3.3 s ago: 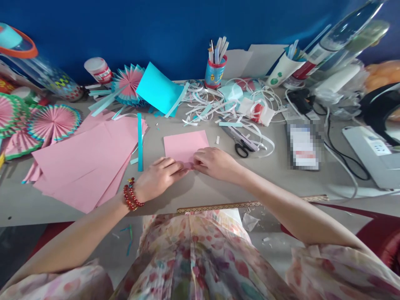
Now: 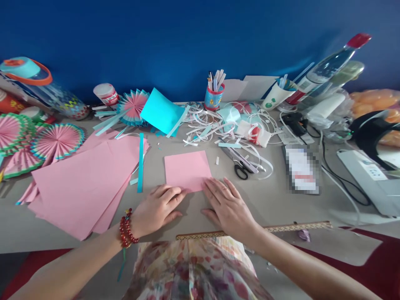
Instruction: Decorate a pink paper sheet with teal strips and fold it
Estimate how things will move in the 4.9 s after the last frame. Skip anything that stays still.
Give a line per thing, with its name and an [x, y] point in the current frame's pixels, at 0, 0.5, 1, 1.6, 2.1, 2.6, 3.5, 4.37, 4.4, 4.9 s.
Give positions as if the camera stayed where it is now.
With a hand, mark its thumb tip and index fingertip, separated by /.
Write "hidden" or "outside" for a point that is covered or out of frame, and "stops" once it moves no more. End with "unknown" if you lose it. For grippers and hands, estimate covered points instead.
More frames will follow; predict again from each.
small pink sheet with teal strips: [188, 172] [188, 172] [187, 173] [191, 162] [187, 176] [191, 176] stops
left hand: [180, 209]/[187, 192] [171, 211]/[178, 191] [169, 219]/[174, 193] [178, 213]/[175, 191] [172, 189]/[182, 183] [180, 196]/[185, 191] [175, 187]/[175, 191] stops
right hand: [204, 209]/[200, 185] [206, 209]/[201, 186] [205, 203]/[199, 186] [194, 194]/[192, 190] [210, 206]/[218, 216] [200, 193]/[200, 195] [194, 187]/[197, 188] [196, 185]/[197, 189] [196, 184]/[197, 189] [192, 186]/[196, 189]

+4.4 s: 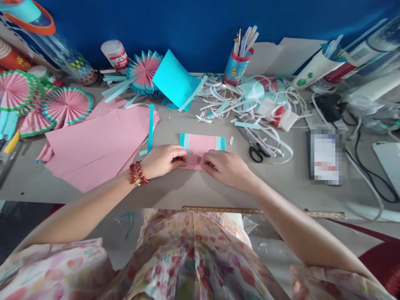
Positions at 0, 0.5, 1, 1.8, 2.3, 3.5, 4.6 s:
left hand: [186, 161]/[183, 164] [185, 163]/[183, 166] [184, 164]/[182, 167] [184, 164]/[183, 167] [183, 165]/[182, 167] [189, 177]/[197, 171] [188, 178]/[197, 169]
right hand: [206, 162]/[207, 167] [203, 163]/[206, 167] [204, 164]/[206, 167] [205, 164]/[209, 169] [204, 165]/[207, 168] [221, 166]/[225, 171] [219, 167]/[223, 169]

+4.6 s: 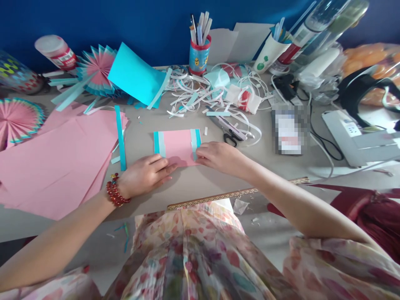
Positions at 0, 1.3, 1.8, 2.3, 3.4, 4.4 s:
small pink sheet with teal strips: [178, 148] [178, 148] [179, 148] [179, 148] [178, 148] [169, 127]
left hand: [169, 177]/[176, 166] [169, 175]/[177, 165] [169, 175]/[177, 165] [165, 177]/[173, 167] [158, 208]/[165, 174] [153, 145]/[163, 134]
right hand: [197, 159]/[202, 160] [197, 161]/[201, 160] [197, 161]/[202, 160] [202, 160]/[204, 161] [205, 169]/[197, 165] [188, 155]/[191, 153]

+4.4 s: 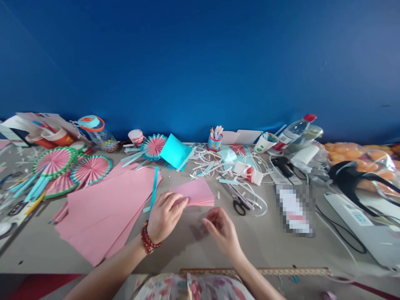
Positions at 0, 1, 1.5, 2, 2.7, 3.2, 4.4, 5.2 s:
small pink sheet with teal strips: [194, 193] [189, 199] [190, 199] [190, 203] [192, 205] [194, 201] [196, 198] [197, 198]
left hand: [181, 206]/[189, 199] [183, 217]/[188, 215] [184, 217]/[190, 217] [181, 213]/[188, 215] [176, 209]/[184, 206] [179, 218]/[183, 218] [184, 209]/[184, 211] [183, 209]/[184, 211]
right hand: [204, 218]/[207, 216] [196, 216]/[194, 217] [197, 216]/[194, 218] [205, 218]/[201, 213] [209, 216]/[205, 216] [205, 221]/[199, 215] [193, 208]/[195, 211] [192, 209]/[191, 212]

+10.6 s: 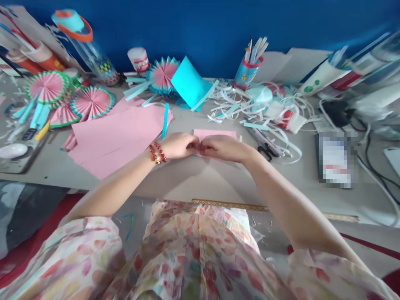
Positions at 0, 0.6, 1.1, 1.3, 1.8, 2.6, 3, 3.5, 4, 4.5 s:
left hand: [195, 151]/[196, 151] [195, 150]/[195, 152] [195, 151]/[193, 152] [197, 151]/[193, 152] [193, 151]/[193, 151] [195, 150]/[192, 150] [195, 151]/[192, 150] [194, 151]/[192, 150] [198, 156]/[212, 158] [209, 163]/[221, 156]
right hand: [204, 151]/[202, 154] [204, 152]/[202, 155] [203, 152]/[202, 155] [203, 152]/[201, 155] [215, 152]/[221, 155] [222, 150]/[223, 154] [221, 151]/[223, 155] [220, 151]/[221, 153] [226, 154]/[229, 155] [239, 153]/[239, 156]

